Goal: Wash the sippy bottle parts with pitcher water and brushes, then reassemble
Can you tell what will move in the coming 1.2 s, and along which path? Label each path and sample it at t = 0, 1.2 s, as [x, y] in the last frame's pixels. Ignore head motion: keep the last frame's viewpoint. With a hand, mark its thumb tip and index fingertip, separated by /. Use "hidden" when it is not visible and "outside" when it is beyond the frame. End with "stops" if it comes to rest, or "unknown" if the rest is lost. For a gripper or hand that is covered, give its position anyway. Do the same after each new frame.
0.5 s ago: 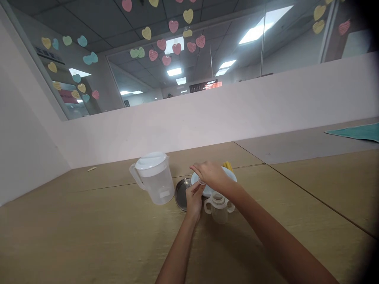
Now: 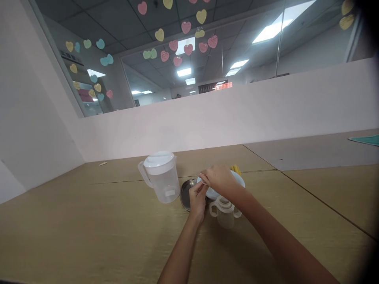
clear silicone nipple with straw: [203, 182] [212, 183]
right hand: [202, 175]/[207, 178] [218, 158]/[226, 169]

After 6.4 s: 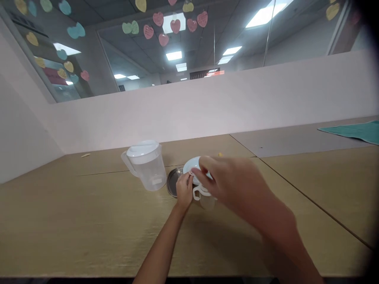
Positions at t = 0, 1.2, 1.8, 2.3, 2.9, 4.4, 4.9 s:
clear silicone nipple with straw: hidden [202, 175] [199, 150] [197, 158] [205, 172] [194, 176] [195, 174]
white screw collar ring: hidden [184, 184] [182, 181] [179, 178] [178, 173] [193, 176] [194, 175]
right hand: [202, 175]/[207, 182] [207, 178]/[204, 177] [199, 153]/[198, 154] [198, 164]/[197, 164] [208, 180]/[198, 170] [197, 176]/[192, 173] [200, 178]/[194, 173]

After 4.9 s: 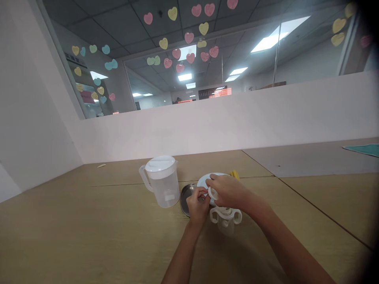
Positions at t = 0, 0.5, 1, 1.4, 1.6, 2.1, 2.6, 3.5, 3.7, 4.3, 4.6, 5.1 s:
clear sippy bottle with two handles: [226, 219] [226, 219] [226, 219] [227, 216] [223, 216] [226, 217] [227, 215] [222, 213] stops
clear silicone nipple with straw: [213, 192] [215, 191] [217, 187] [216, 188] [218, 196] [225, 199] [227, 200] [222, 198] [226, 202] stops
white screw collar ring: [212, 193] [214, 192] [217, 188] [217, 190] [220, 199] [225, 203] [227, 205] [221, 202] [227, 206] stops
left hand: [208, 194]/[207, 193] [212, 196]/[210, 194] [214, 197]/[211, 191] [233, 218]/[222, 199] [232, 216]/[224, 201] [229, 213]/[223, 196] [233, 214]/[220, 199] [221, 208]/[220, 199] [231, 214]/[224, 199] [230, 216]/[216, 195] [232, 217]/[219, 194] [228, 215]/[216, 193]
right hand: [219, 197]/[212, 191] [220, 196]/[213, 190] [223, 193]/[214, 186] [214, 197]/[210, 186] [215, 204]/[214, 192] [224, 207]/[223, 199] [232, 207]/[228, 197] [227, 227]/[218, 224] [230, 214]/[228, 199] [231, 209]/[228, 195] [228, 209]/[220, 194] [221, 207]/[224, 200]

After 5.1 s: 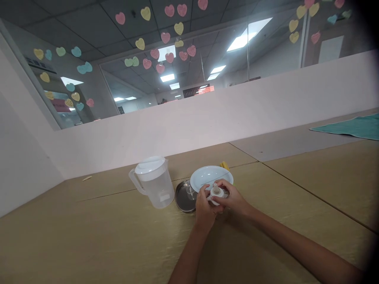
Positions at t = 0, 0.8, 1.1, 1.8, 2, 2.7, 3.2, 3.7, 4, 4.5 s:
transparent dome cap: [188, 188] [186, 187] [182, 183] [219, 189] [217, 190] [218, 193] [218, 193] [218, 191] [220, 190] [222, 191]
left hand: [222, 204]/[208, 185] [192, 193]/[191, 185] [185, 188]/[178, 182] [221, 203]/[222, 189] [221, 203]/[220, 188] [222, 201]/[218, 184] [220, 201]/[215, 185] [226, 210]/[208, 182] [222, 204]/[213, 186] [221, 203]/[217, 194]
right hand: [214, 197]/[216, 190] [215, 197]/[215, 188] [215, 198]/[216, 185] [221, 201]/[223, 181] [222, 202]/[221, 186] [220, 201]/[217, 184] [218, 201]/[215, 185] [216, 198]/[214, 184] [217, 193]/[218, 181] [219, 198]/[222, 184]

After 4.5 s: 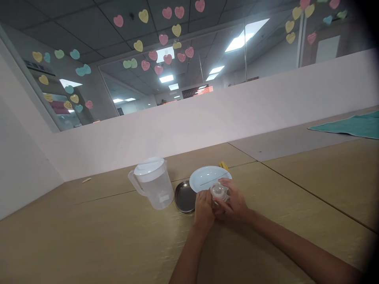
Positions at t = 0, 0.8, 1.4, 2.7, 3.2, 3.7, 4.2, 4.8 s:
clear silicone nipple with straw: [219, 190] [219, 191] [218, 191] [217, 189] [220, 186] [228, 172] [229, 173] [220, 182]
white screw collar ring: [219, 194] [220, 195] [218, 195] [218, 193] [220, 189] [229, 170] [230, 172] [221, 182]
transparent dome cap: [220, 192] [223, 181] [223, 184] [225, 181] [205, 183] stops
left hand: [221, 203]/[216, 194] [230, 208]/[216, 188] [230, 210]/[216, 189] [227, 206]/[215, 186] [226, 207]/[210, 183] [229, 207]/[211, 183] stops
right hand: [218, 198]/[221, 185] [227, 182]/[229, 168] [225, 181]/[221, 185] [228, 183]/[224, 174] [223, 186]/[217, 179] [233, 166]/[225, 165] [231, 171]/[232, 167] [222, 181]/[220, 177]

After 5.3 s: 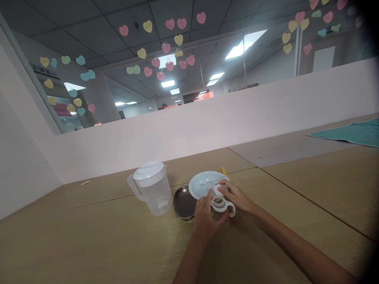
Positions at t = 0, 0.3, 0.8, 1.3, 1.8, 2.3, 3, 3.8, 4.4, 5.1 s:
clear silicone nipple with straw: [219, 189] [221, 186] [221, 195] [220, 205] [226, 194] [225, 185] [217, 190] stops
white screw collar ring: [219, 190] [221, 187] [217, 197] [219, 209] [213, 207] [188, 192] [191, 193] [203, 195] [208, 194] [208, 194]
left hand: [227, 214]/[212, 190] [228, 214]/[214, 191] [224, 211]/[212, 195] [224, 213]/[217, 197] [221, 214]/[210, 195] [182, 194]/[188, 190] [190, 192]/[191, 187] [207, 197]/[204, 192] [168, 192]/[139, 199] [169, 192]/[143, 195]
right hand: [220, 188]/[217, 186] [220, 188]/[218, 181] [219, 204]/[215, 195] [219, 200]/[221, 210] [227, 183]/[218, 191] [227, 181]/[222, 181] [225, 182]/[224, 180] [229, 187]/[223, 192] [227, 182]/[224, 182] [222, 187]/[220, 191]

